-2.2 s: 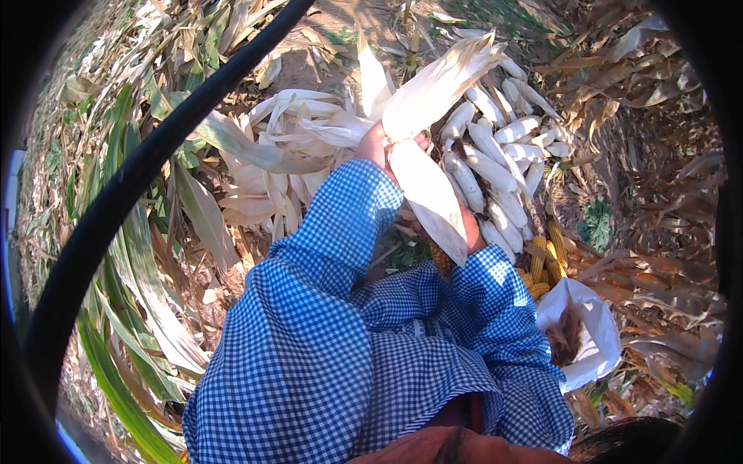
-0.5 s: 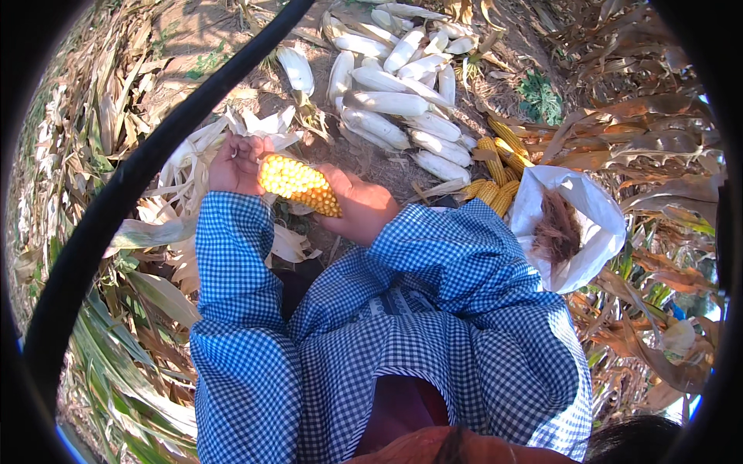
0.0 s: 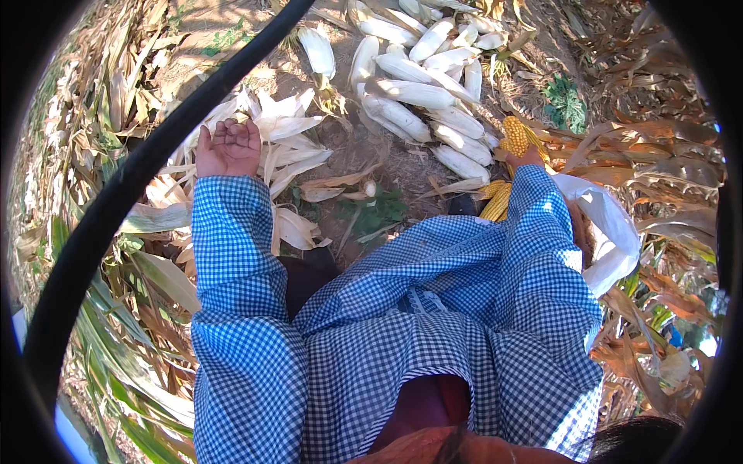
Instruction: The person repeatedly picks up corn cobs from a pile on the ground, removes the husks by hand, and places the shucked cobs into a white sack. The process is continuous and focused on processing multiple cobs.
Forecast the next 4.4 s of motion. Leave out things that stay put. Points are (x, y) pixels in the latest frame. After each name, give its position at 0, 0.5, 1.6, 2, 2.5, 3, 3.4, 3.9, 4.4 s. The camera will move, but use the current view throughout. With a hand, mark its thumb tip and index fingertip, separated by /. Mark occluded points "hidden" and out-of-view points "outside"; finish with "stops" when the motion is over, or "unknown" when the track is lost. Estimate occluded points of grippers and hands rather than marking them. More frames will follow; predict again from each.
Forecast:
corn cob: (517, 137) (510, 157) hidden hidden hidden hidden hidden hidden hidden
corn cob: (461, 164) (461, 164) (421, 139) (356, 127) (375, 123) (372, 116) (372, 108) (295, 126) (216, 144)
left hand: (205, 130)/(222, 126) (240, 112)/(252, 117) (344, 136)/(344, 126) (365, 148)/(364, 124) (382, 163)/(363, 122) (383, 161)/(361, 116) (381, 141)/(349, 111) (267, 102)/(291, 102) (184, 133)/(214, 124)
right hand: (508, 156)/(530, 148) (480, 172)/(484, 167) (437, 169)/(447, 138) (403, 129)/(392, 109) (407, 100)/(403, 89) (404, 88)/(391, 78) (417, 82)/(397, 75) (388, 106)/(376, 118) (415, 127)/(397, 133)

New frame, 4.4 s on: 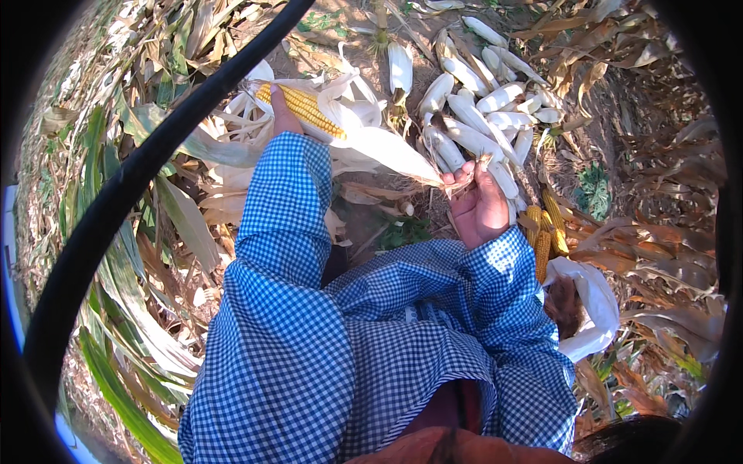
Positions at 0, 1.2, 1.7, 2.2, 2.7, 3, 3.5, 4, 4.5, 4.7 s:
corn cob: (302, 110) (311, 99) (435, 188) (433, 184) (434, 187) (444, 170) (371, 124) (343, 111) (342, 110) (354, 116)
bunch of pale corn husks: hidden hidden hidden hidden hidden hidden (474, 162) (434, 155) (425, 149) (425, 152)
left hand: (272, 87)/(297, 93) (293, 74)/(297, 80) (430, 143)/(454, 155) (432, 157)/(436, 156) (440, 145)/(464, 165) (438, 150)/(444, 143) (326, 87)/(349, 91) (320, 85)/(328, 79) (342, 97)/(339, 82) (364, 105)/(356, 87)
right hand: (480, 169)/(464, 167) (535, 144)/(527, 125) (469, 154)/(456, 143) (475, 153)/(464, 135) (474, 156)/(467, 144) (492, 148)/(476, 135) (543, 153)/(530, 141) (510, 149)/(514, 137) (589, 283)/(595, 278) (578, 285)/(588, 277)

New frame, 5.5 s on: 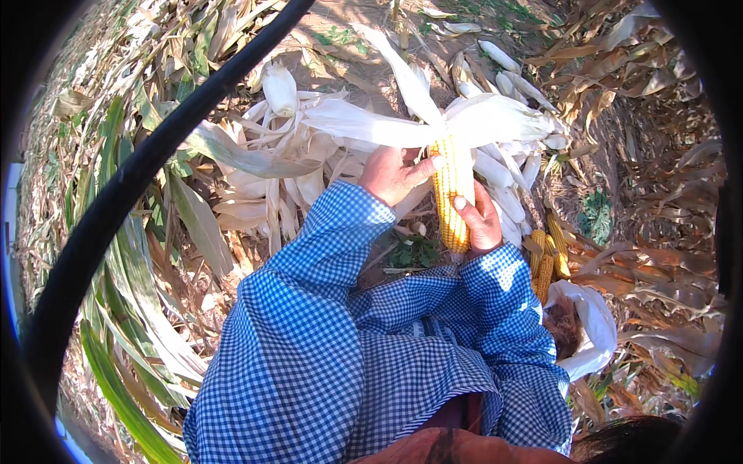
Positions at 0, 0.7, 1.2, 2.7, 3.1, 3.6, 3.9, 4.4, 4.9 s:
corn cob: (453, 191) (429, 205) (413, 219) (406, 195) (394, 209) (436, 196) (448, 180) (378, 214) (430, 211)
bunch of pale corn husks: (447, 122) (413, 128) (412, 137) (387, 103) (350, 109) (249, 93) (250, 141) (250, 141) hidden
left hand: (434, 157)/(432, 145) (394, 118)/(408, 125) (367, 115)/(384, 117) (372, 112)/(384, 111) (338, 101)/(348, 111) (237, 94)/(233, 102) (344, 125)/(321, 113) (389, 171)/(384, 176) (339, 106)/(343, 113)
right hand: (456, 199)/(453, 176) (426, 229)/(442, 184) (398, 230)/(409, 204) (410, 241)/(430, 197) (395, 219)/(390, 205) (436, 202)/(426, 199) (434, 203)/(451, 177) (401, 251)/(417, 203) (437, 215)/(435, 217)

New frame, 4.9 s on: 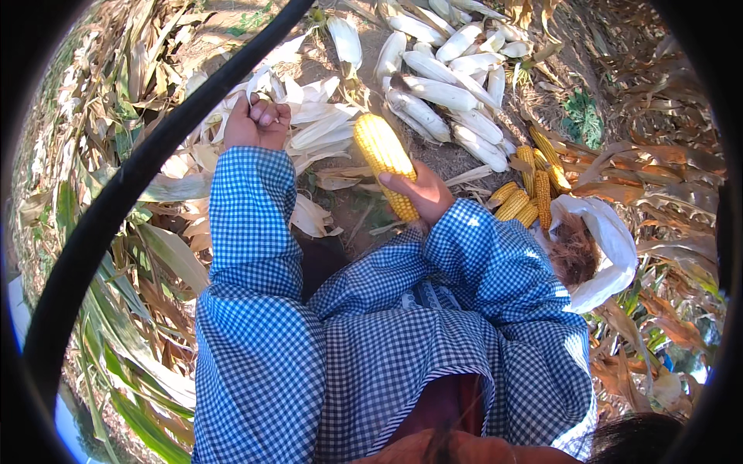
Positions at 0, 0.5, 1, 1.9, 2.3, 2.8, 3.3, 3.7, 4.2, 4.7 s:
corn cob: (388, 162) (517, 203) hidden hidden hidden hidden hidden hidden hidden hidden
corn cob: (420, 114) (420, 114) (420, 114) (410, 114) (407, 103) (411, 99) (397, 144) (452, 148) (470, 152) (422, 158)
tuft of brown corn silk: hidden hidden hidden hidden hidden hidden (490, 90) (474, 56) (470, 55) (403, 75)
left hand: (247, 95)/(253, 101) (258, 98)/(249, 93) (253, 114)/(256, 107) (280, 124)/(281, 118) (289, 142)/(287, 134) (316, 152)/(308, 136) (400, 161)/(376, 117) (412, 165)/(403, 128) (414, 171)/(402, 126) (400, 120)/(421, 109)
right hand: (388, 167)/(392, 168) (533, 164)/(547, 164) (435, 134)/(443, 121) (433, 145)/(443, 129) (428, 140)/(438, 124) (438, 124)/(453, 107) (482, 122)/(493, 84) (471, 106)/(445, 78) (476, 77)/(458, 68) (455, 88)/(445, 101)

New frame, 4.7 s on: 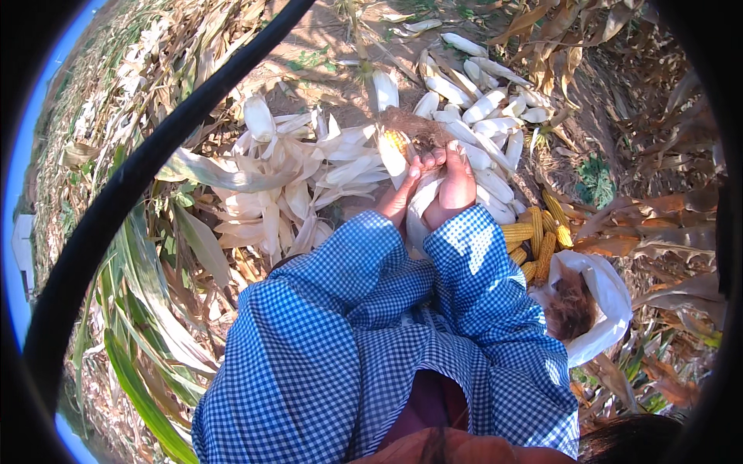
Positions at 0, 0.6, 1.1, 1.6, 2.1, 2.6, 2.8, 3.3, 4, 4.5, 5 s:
corn cob: (406, 174) (343, 141) (410, 195) (411, 186) (404, 178) (409, 166) (407, 161) (416, 166) (310, 144) (284, 131) (396, 177)
tuft of brown corn silk: (420, 128) (512, 136) (436, 133) (461, 134) (453, 129) (446, 132) (444, 129) (453, 142) (467, 161) (520, 143) (422, 126)
left hand: (413, 163)/(434, 158) (328, 122)/(341, 127) (414, 184)/(415, 183) (407, 176)/(416, 172) (399, 164)/(407, 155) (401, 165)/(401, 158) (403, 163)/(394, 154) (425, 188)/(393, 144) (304, 121)/(328, 130) (266, 120)/(276, 127) (374, 141)/(400, 148)
right hand: (460, 142)/(451, 152) (509, 138)/(505, 132) (443, 132)/(429, 133) (452, 135)/(439, 132) (447, 137)/(437, 126) (438, 138)/(438, 123) (433, 138)/(430, 127) (438, 138)/(424, 124) (447, 139)/(439, 138) (523, 138)/(514, 133) (414, 142)/(408, 126)

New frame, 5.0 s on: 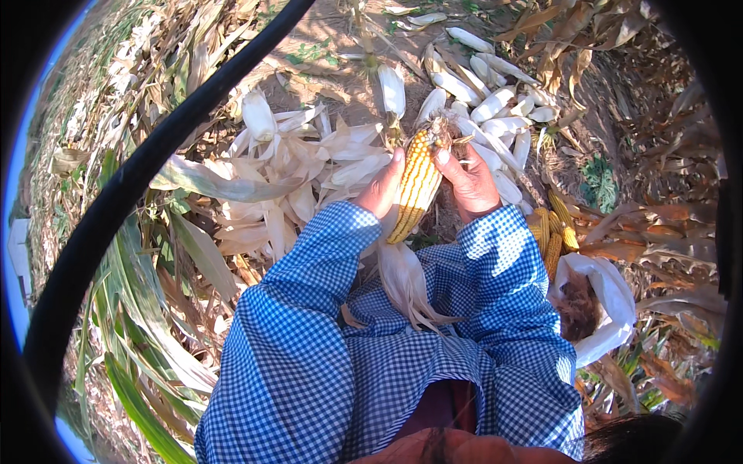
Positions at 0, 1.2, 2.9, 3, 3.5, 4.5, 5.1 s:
corn cob: (416, 186) (401, 174) (390, 177) (422, 193) (408, 193) (384, 202) (384, 204)
left hand: (393, 146)/(416, 152) (426, 161)/(408, 143) (426, 200)/(419, 167) (457, 248)/(470, 226) (383, 149)/(372, 126) (334, 117)/(361, 115) (332, 121)/(363, 124)
right hand: (440, 152)/(431, 132) (454, 144)/(450, 132) (507, 209)/(486, 205) (455, 195)/(435, 178) (398, 210)/(420, 169) (382, 227)/(391, 192) (382, 232)/(395, 196)

